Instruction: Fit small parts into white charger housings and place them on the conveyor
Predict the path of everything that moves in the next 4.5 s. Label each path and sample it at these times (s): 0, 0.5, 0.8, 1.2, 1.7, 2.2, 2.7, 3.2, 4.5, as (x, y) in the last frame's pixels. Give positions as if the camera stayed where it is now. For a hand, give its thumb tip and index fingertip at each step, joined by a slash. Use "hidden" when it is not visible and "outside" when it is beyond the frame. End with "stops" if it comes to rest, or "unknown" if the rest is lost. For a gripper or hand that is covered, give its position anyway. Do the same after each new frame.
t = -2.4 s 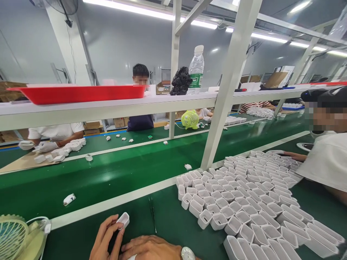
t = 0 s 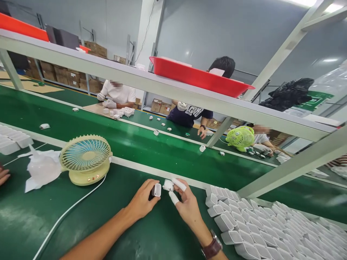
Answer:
white charger housing: (157, 190) (158, 193) (159, 194) (159, 194) (160, 195) (164, 197) (168, 197) (170, 197) (170, 199)
small white charger insert: (168, 186) (171, 193) (170, 193) (170, 192) (171, 194) (170, 195) (175, 195) (177, 195) (177, 197)
left hand: (156, 195)/(160, 182) (159, 196)/(162, 182) (159, 197)/(163, 184) (160, 196)/(163, 185) (160, 198)/(164, 187) (161, 202)/(166, 193) (162, 202)/(166, 200) (166, 204)/(165, 200) (163, 203)/(164, 192)
right hand: (172, 191)/(171, 178) (174, 203)/(170, 188) (174, 204)/(170, 188) (173, 204)/(170, 187) (170, 204)/(168, 187) (168, 204)/(167, 189) (171, 206)/(167, 196) (173, 207)/(169, 191) (167, 209)/(166, 197)

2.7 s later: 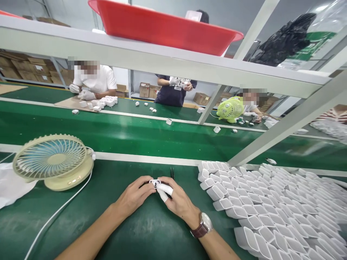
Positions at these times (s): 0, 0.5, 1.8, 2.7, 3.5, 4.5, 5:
white charger housing: (155, 184) (155, 185) (157, 186) (157, 185) (149, 176) (158, 146) (207, 157)
left hand: (152, 189)/(156, 186) (155, 191)/(154, 187) (153, 189)/(153, 179) (155, 191)/(154, 176) (147, 177)/(146, 178) (155, 145)/(152, 143) (254, 251)/(251, 246)
right hand: (162, 191)/(155, 182) (164, 191)/(156, 177) (158, 194)/(155, 183) (158, 193)/(155, 177) (148, 209)/(144, 198) (146, 211)/(144, 208) (144, 210)/(142, 207)

